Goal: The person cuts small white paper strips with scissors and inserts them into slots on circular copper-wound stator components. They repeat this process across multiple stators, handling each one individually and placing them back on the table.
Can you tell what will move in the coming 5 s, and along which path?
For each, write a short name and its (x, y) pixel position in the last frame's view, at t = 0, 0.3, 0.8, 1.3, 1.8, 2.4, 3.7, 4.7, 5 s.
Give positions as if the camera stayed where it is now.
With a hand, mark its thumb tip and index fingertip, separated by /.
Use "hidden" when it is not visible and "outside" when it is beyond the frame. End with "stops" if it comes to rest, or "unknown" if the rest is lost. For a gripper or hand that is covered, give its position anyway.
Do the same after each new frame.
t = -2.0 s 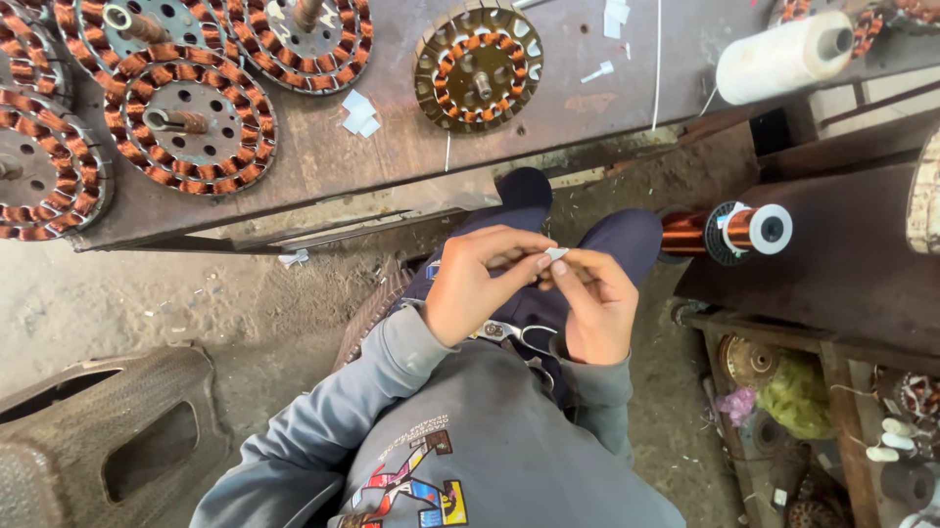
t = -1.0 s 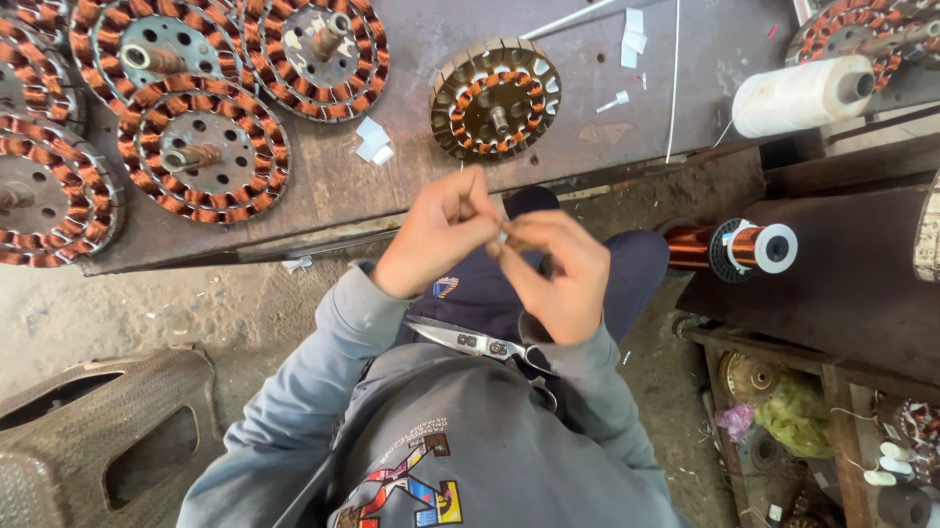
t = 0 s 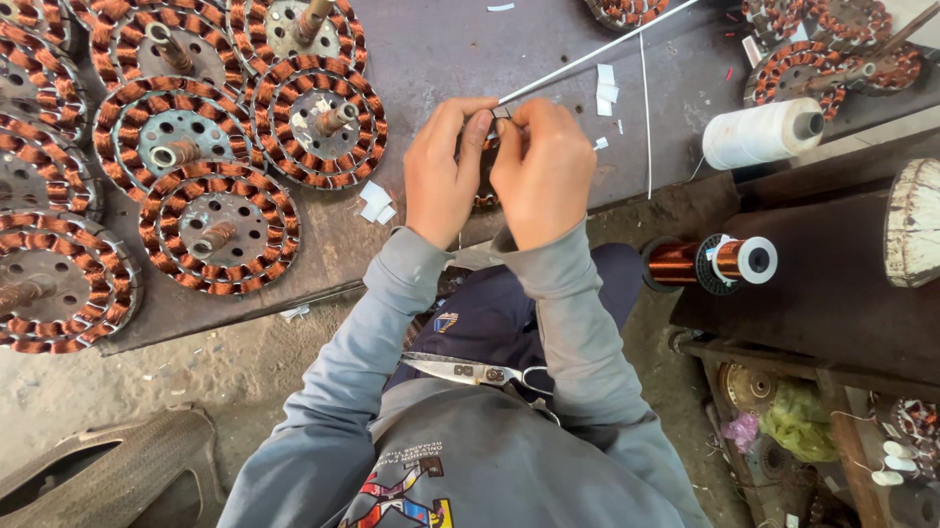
large metal scissors: (489, 374) (489, 374) (489, 374) (489, 374) (489, 374) (489, 374) (501, 380) (608, 380) (528, 335)
small white paper strip: hidden hidden hidden hidden hidden (600, 98) (543, 309) (395, 255) (497, 278)
left hand: (486, 114)/(488, 105) (485, 111)/(487, 103) (483, 112)/(484, 100) (500, 130)/(486, 111) (504, 132)/(494, 110) (508, 162)/(489, 103) (543, 320)/(548, 301) (396, 269)/(384, 240) (496, 286)/(492, 256)
right hand: (510, 116)/(520, 118) (501, 140)/(524, 126) (502, 133)/(517, 125) (509, 135)/(522, 116) (517, 133)/(522, 115) (598, 112)/(608, 108) (533, 431)/(526, 393) (553, 431)/(571, 411) (505, 414)/(510, 350)

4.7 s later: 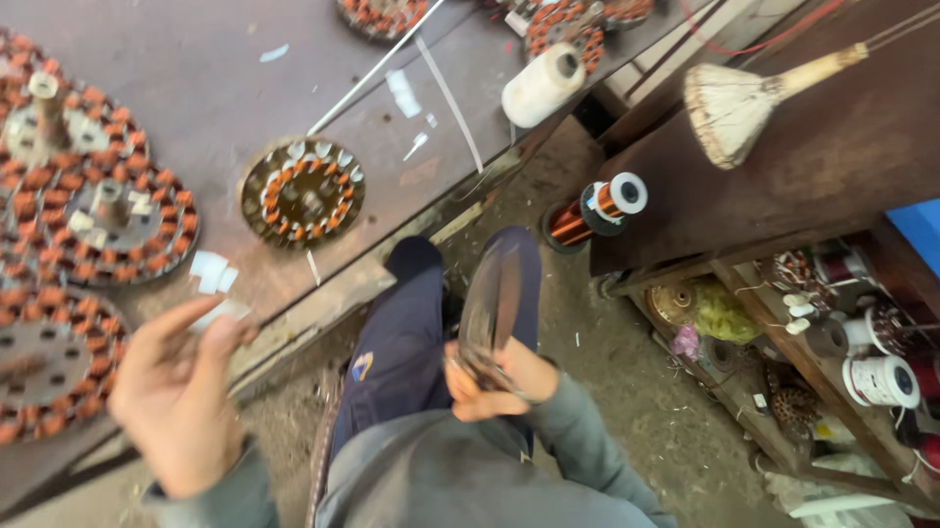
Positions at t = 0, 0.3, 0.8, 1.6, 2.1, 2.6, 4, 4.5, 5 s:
dark stator with a single copper coil ring: (303, 192) (303, 192) (303, 192) (303, 192) (303, 192) (303, 192) (303, 192) (296, 210) (304, 214)
large metal scissors: (482, 345) (402, 330) (399, 334) (430, 336) (443, 332) (443, 404) (435, 401) stops
small white paper strip: (223, 312) (325, 294) (325, 307) (379, 329) (397, 328) (355, 318) (386, 331) (293, 181) (296, 179)
left hand: (228, 325)/(206, 303) (326, 301)/(313, 275) (330, 313)/(316, 289) (381, 339)/(373, 313) (403, 345)/(396, 317) (345, 327)/(334, 313) (380, 332)/(365, 332) (259, 223)/(226, 195) (284, 210)/(272, 176)
right hand: (457, 414)/(471, 389) (403, 417)/(400, 357) (381, 390)/(399, 368) (428, 398)/(433, 385) (437, 398)/(440, 383) (492, 419)/(478, 397) (383, 348)/(380, 319) (293, 185)/(303, 174) (298, 186)/(302, 177)

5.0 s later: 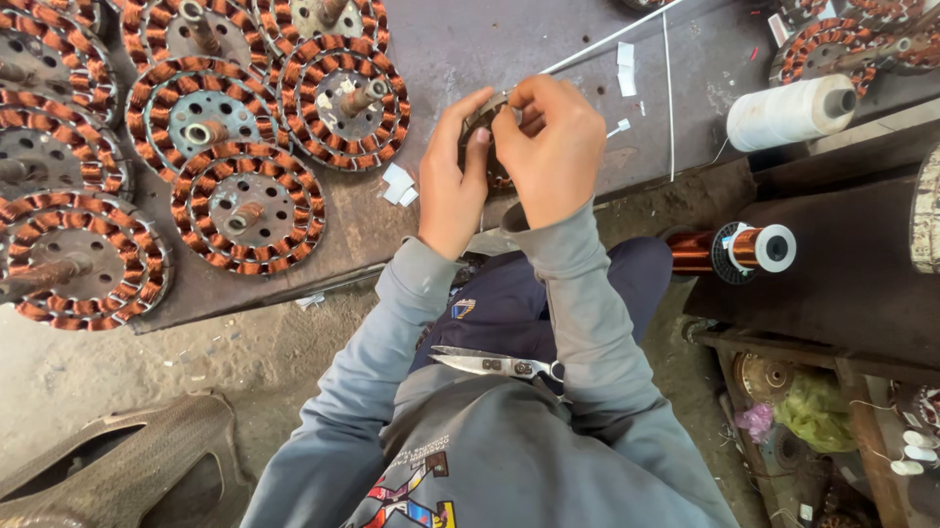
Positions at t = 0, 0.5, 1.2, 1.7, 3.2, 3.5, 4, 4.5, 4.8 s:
large metal scissors: (515, 367) (515, 367) (515, 367) (515, 367) (515, 367) (515, 367) (515, 367) (558, 320) (490, 288)
small white paper strip: hidden hidden hidden hidden (566, 229) (563, 295) (491, 292) (350, 270) (402, 284)
left hand: (480, 133)/(485, 94) (482, 133)/(486, 91) (502, 121)/(491, 91) (503, 101)/(489, 79) (562, 261)/(572, 221) (560, 328)/(552, 315) (500, 300)/(499, 278) (357, 278)/(346, 247) (410, 299)/(401, 264)
right hand: (507, 114)/(516, 106) (508, 122)/(523, 123) (522, 111)/(525, 82) (518, 92)/(524, 75) (585, 208)/(584, 213) (555, 254)/(550, 258) (553, 281)/(555, 277) (551, 361)/(541, 323) (488, 344)/(478, 313)

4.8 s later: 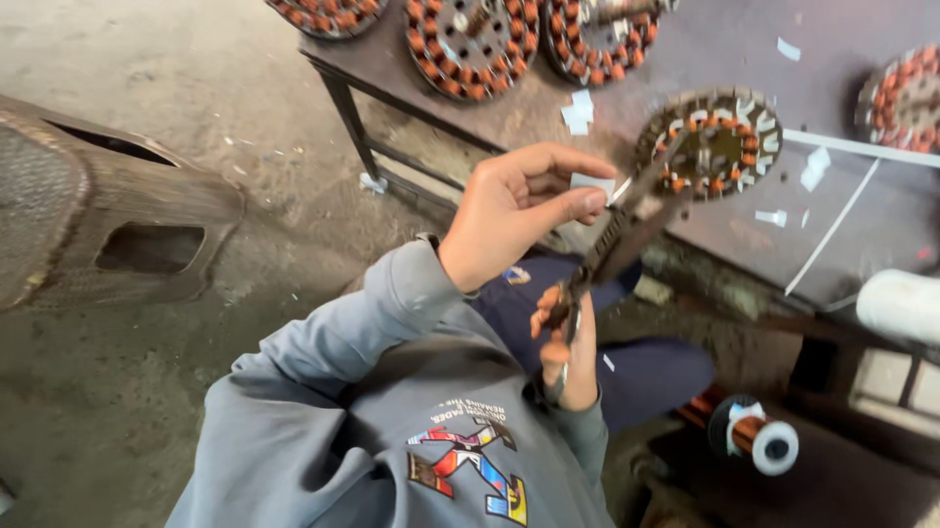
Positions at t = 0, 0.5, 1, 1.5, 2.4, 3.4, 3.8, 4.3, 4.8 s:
dark stator with a single copper coil ring: (711, 144) (711, 144) (711, 144) (711, 144) (711, 144) (711, 144) (711, 144) (690, 137) (687, 139)
large metal scissors: (590, 267) (564, 260) (558, 253) (571, 259) (521, 360) (514, 345) stops
small white paper strip: (592, 186) (577, 186) (578, 180) (602, 187) (572, 159) (609, 314) (603, 262) (709, 98) (711, 102)
left hand: (591, 202)/(603, 171) (574, 195)/(588, 170) (580, 191)/(581, 161) (599, 204)/(606, 174) (553, 165)/(557, 141) (600, 309)/(593, 301) (578, 252)/(583, 243) (648, 161)/(660, 87) (638, 172)/(662, 96)
right hand: (568, 304)/(559, 282) (514, 306)/(541, 295) (519, 301)/(535, 292) (527, 301)/(547, 295) (557, 413)/(563, 386) (619, 321)/(622, 316) (614, 274)/(630, 261) (707, 97)/(719, 95) (705, 109)/(718, 102)

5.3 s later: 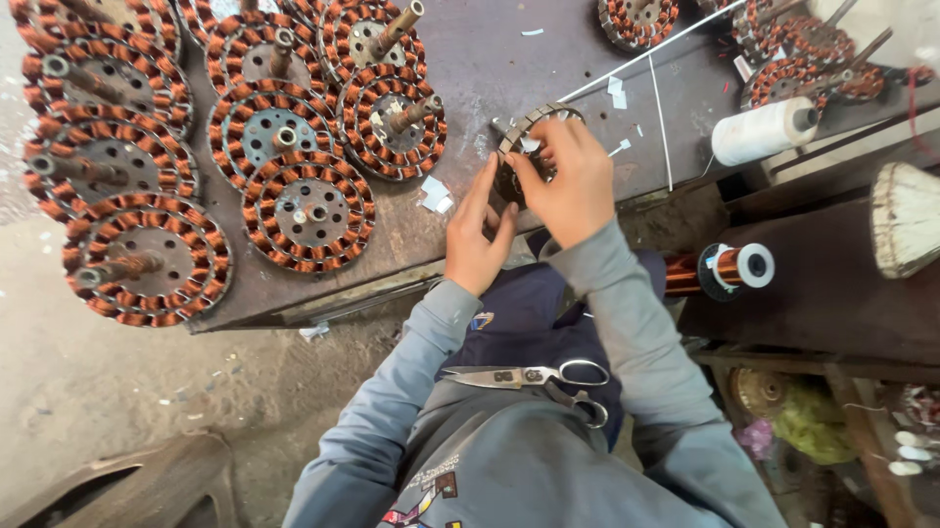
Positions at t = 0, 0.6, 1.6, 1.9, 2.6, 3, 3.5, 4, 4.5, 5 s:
dark stator with a single copper coil ring: (532, 154) (533, 160) (523, 171) (541, 170) (603, 190) stops
large metal scissors: (529, 377) (529, 377) (529, 377) (529, 377) (554, 394) (584, 395) (598, 341) (561, 314) (535, 327) (542, 325)
left hand: (511, 206)/(489, 151) (501, 207)/(484, 164) (508, 158)/(493, 141) (514, 155)/(504, 141) (648, 129)/(656, 103) (624, 107)/(623, 101) (649, 182)/(661, 172) (529, 308)/(518, 294) (519, 296)/(510, 283) (517, 294)/(508, 282)
right hand: (515, 154)/(538, 134) (531, 158)/(540, 134) (532, 147)/(535, 127) (570, 180)/(575, 144) (594, 414)/(585, 394) (610, 418)/(610, 398) (620, 393)/(614, 380) (593, 352)/(575, 350) (562, 368)/(553, 361) (558, 360)/(559, 361)

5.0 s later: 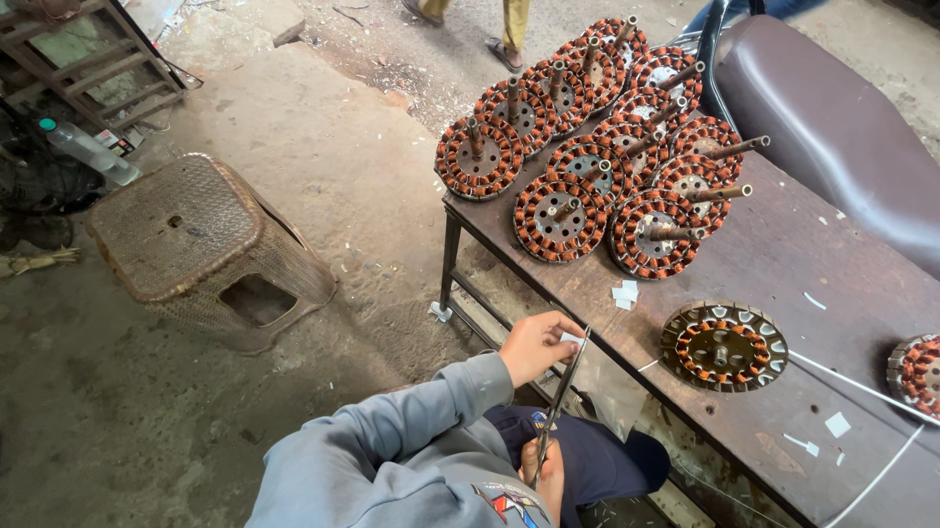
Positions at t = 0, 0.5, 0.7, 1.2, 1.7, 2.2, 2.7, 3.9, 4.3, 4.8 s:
large metal scissors: (551, 415) (550, 413) (550, 415) (550, 414) (545, 415) (545, 413) (545, 416) (542, 409) (535, 408) (533, 403)
small white paper strip: (573, 342) (569, 341) (569, 342) (569, 340) (565, 341) (565, 340) (564, 341) (558, 342) (549, 341) (546, 335)
left hand: (575, 347)/(580, 336) (571, 348)/(577, 335) (571, 349)/(577, 336) (571, 346)/(575, 335) (568, 347)/(572, 336) (567, 345)/(572, 335) (567, 346)/(572, 335) (558, 348)/(563, 337) (550, 348)/(556, 337) (547, 342)/(555, 331)
right hand: (529, 443)/(526, 453) (512, 436)/(524, 460) (512, 434)/(525, 460) (512, 440)/(529, 462) (509, 441)/(525, 462) (510, 436)/(526, 458) (506, 443)/(521, 454) (503, 437)/(519, 449) (499, 436)/(517, 430) (498, 429)/(511, 426)

